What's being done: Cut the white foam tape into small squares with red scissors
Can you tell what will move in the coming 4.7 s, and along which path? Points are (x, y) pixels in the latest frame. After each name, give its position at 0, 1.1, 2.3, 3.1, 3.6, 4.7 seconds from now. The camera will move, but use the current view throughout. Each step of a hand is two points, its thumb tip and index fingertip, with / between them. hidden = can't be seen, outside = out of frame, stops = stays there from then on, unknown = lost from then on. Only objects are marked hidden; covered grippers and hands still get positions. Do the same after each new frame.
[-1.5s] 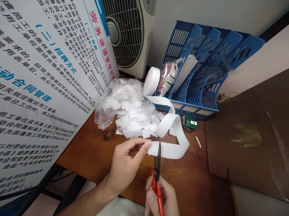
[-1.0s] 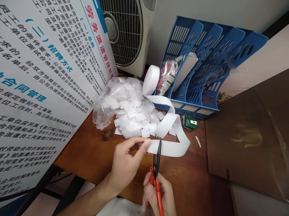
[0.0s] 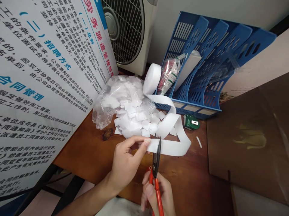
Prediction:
red-handled scissors: (155, 175) (154, 174) (154, 172) (164, 152) (170, 155) (181, 158)
long white foam tape strip: (182, 132) (182, 131) (178, 122) (178, 122) (179, 123) (183, 127)
small white foam tape square: hidden hidden (148, 142) (127, 117) hidden hidden
left hand: (149, 141)/(151, 142) (148, 141)/(151, 142) (143, 138)/(146, 138) (131, 120)/(130, 120) (133, 119)/(134, 121) (150, 150)/(150, 152)
right hand: (145, 183)/(143, 188) (143, 183)/(143, 189) (144, 177)/(144, 188) (162, 159)/(163, 156) (165, 160)/(164, 158) (173, 163)/(173, 157)

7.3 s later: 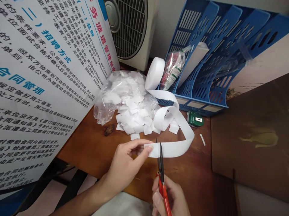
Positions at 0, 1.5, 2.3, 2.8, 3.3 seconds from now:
red-handled scissors: hidden (159, 177) (157, 177) (157, 176) (193, 176)
long white foam tape strip: (184, 126) (184, 125) (183, 125) (178, 119) (178, 119)
small white foam tape square: hidden hidden hidden (152, 148) (132, 131)
left hand: (152, 147)/(154, 147) (151, 145)/(155, 145) (151, 144)/(154, 145) (150, 144)/(153, 145) (139, 134)/(138, 134)

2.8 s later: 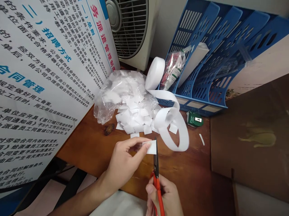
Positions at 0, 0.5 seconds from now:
red-handled scissors: (156, 175) (192, 175)
small white foam tape square: (152, 148) (132, 130)
left hand: (150, 144)/(152, 144) (139, 133)/(138, 133)
right hand: (145, 181)/(148, 192) (178, 174)/(180, 180)

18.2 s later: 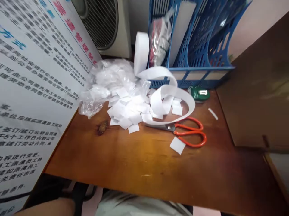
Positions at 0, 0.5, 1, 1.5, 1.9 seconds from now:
red-handled scissors: (180, 129) (180, 129) (180, 129) (180, 129) (173, 127)

